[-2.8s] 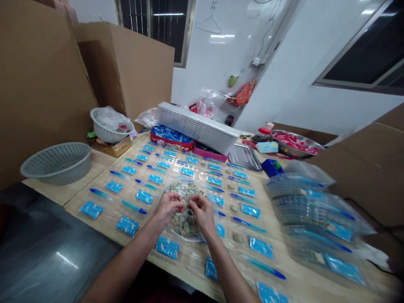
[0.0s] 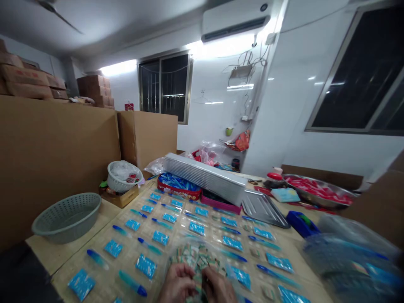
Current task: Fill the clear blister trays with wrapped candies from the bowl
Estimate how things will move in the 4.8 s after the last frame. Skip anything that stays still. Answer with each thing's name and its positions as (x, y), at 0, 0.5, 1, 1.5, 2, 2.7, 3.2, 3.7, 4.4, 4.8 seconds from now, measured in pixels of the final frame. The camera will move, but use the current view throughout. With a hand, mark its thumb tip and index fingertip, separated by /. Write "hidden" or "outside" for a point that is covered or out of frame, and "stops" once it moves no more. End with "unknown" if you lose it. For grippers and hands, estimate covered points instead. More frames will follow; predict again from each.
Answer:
stack of green-and-tan wrapped candies: (198, 278) (197, 280) (195, 283) (193, 285) (186, 279) (189, 278) (194, 280) (193, 271) (191, 277) (190, 276)
left hand: (193, 282)/(189, 270) (195, 281)/(192, 274) (196, 288)/(194, 281) (195, 292)/(195, 288) (190, 286)/(188, 283) (192, 280)/(186, 276) (194, 284)/(191, 276) (191, 277)/(193, 269) (185, 284)/(190, 278) (185, 285)/(192, 274)
right hand: (205, 280)/(203, 285) (200, 290)/(203, 288) (203, 298)/(201, 299) (204, 298)/(197, 296) (205, 284)/(205, 284) (200, 293)/(196, 293) (198, 284)/(202, 285) (196, 279)/(194, 269) (198, 286)/(194, 280) (199, 289)/(193, 282)

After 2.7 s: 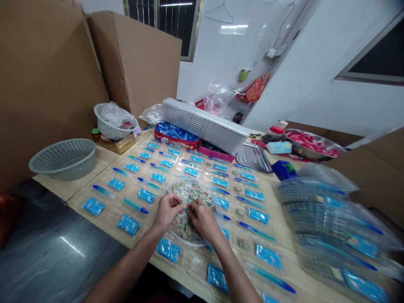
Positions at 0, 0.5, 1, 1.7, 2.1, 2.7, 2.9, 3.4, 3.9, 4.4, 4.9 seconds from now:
left hand: (186, 206)/(182, 203) (188, 208)/(186, 203) (185, 203)/(187, 199) (180, 207)/(185, 204) (180, 208)/(186, 202) (184, 206)/(192, 194) (184, 206)/(192, 194) (184, 207)/(193, 195) (184, 207)/(192, 196) (184, 207)/(192, 196) (185, 209)/(193, 199)
right hand: (192, 212)/(188, 212) (191, 208)/(195, 208) (189, 205)/(189, 199) (190, 208)/(187, 205) (191, 210)/(187, 206) (195, 209)/(192, 202) (193, 209)/(190, 201) (192, 207)/(192, 205) stops

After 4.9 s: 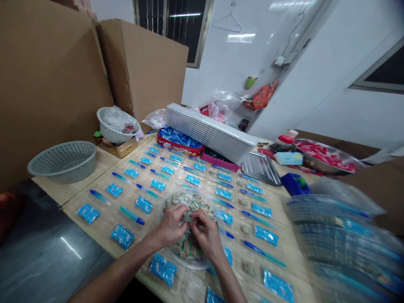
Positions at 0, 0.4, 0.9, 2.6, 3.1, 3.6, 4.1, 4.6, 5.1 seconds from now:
stack of green-and-tan wrapped candies: (187, 216) (191, 218) (195, 218) (189, 153) (189, 158) (189, 160) stops
right hand: (192, 223)/(190, 221) (192, 222)/(195, 221) (196, 221)/(199, 219) (191, 161)/(188, 160) (190, 162)/(188, 162) (190, 161)/(188, 162) (189, 196)/(189, 198) (190, 219)/(186, 216) (194, 224)/(189, 223)

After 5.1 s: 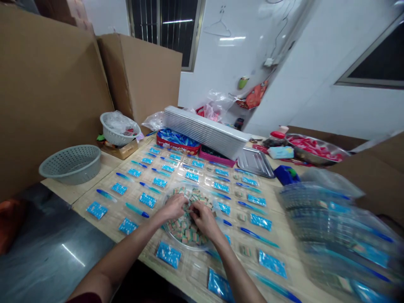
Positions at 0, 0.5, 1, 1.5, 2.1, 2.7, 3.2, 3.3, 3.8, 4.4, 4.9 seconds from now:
stack of green-and-tan wrapped candies: hidden hidden (186, 205) (186, 206) (185, 205) (186, 206) (185, 206) (184, 211) (179, 211) stops
left hand: (180, 208)/(188, 207) (179, 205)/(184, 203) (189, 208)/(186, 202) (188, 210)/(187, 203) (188, 208)/(184, 201) (187, 205)/(187, 203) (185, 212)/(189, 202) (180, 214)/(188, 210) (173, 218)/(181, 214) stops
right hand: (194, 213)/(190, 213) (195, 206)/(195, 207) (188, 205)/(192, 204) (190, 205)/(192, 205) (195, 204)/(196, 199) (190, 209)/(188, 210) (187, 212)/(185, 206) (186, 215)/(184, 211) (180, 216)/(181, 217) (186, 220)/(180, 217) (184, 218)/(180, 218)

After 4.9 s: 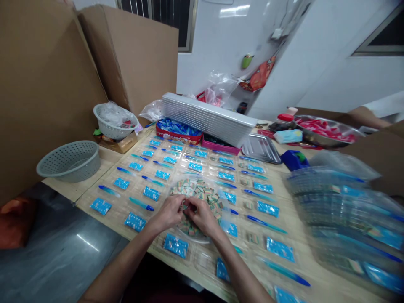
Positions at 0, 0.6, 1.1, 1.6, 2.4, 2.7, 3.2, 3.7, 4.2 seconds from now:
stack of green-and-tan wrapped candies: (185, 204) (186, 203) (191, 203) (193, 201) (195, 207) (199, 199) (200, 193) (216, 165) (211, 165)
left hand: (179, 211)/(187, 207) (184, 208)/(187, 202) (193, 205)/(188, 202) (196, 204)/(191, 203) (198, 210)/(191, 206) (200, 205)/(195, 201) (199, 199)/(196, 196) (190, 192)/(187, 191) (187, 190)/(186, 191)
right hand: (190, 211)/(186, 211) (188, 208)/(188, 205) (191, 207)/(192, 197) (195, 208)/(192, 196) (192, 213)/(189, 206) (200, 206)/(201, 200) (199, 197)/(198, 198) (216, 168)/(216, 168) (215, 171)/(213, 171)

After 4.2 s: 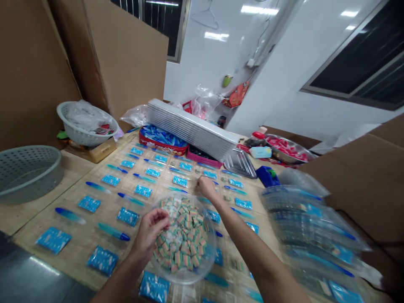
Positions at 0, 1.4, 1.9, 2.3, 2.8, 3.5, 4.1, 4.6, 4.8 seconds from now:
stack of green-and-tan wrapped candies: (196, 183) (196, 192) stops
stack of green-and-tan wrapped candies: hidden hidden (180, 230) (179, 232) (181, 232) (171, 232) stops
left hand: (171, 219)/(168, 218) (168, 239)/(172, 234) (178, 237)/(179, 227) (181, 232)/(176, 230) (184, 236)/(179, 231) (175, 228)/(171, 224) stops
right hand: (200, 187)/(197, 187) (178, 234)/(179, 231) (184, 233)/(180, 231) (181, 235)/(183, 228) (182, 234)/(187, 231) (179, 236)/(177, 236) (185, 231)/(182, 231) (187, 228)/(181, 230) (185, 230)/(184, 234)

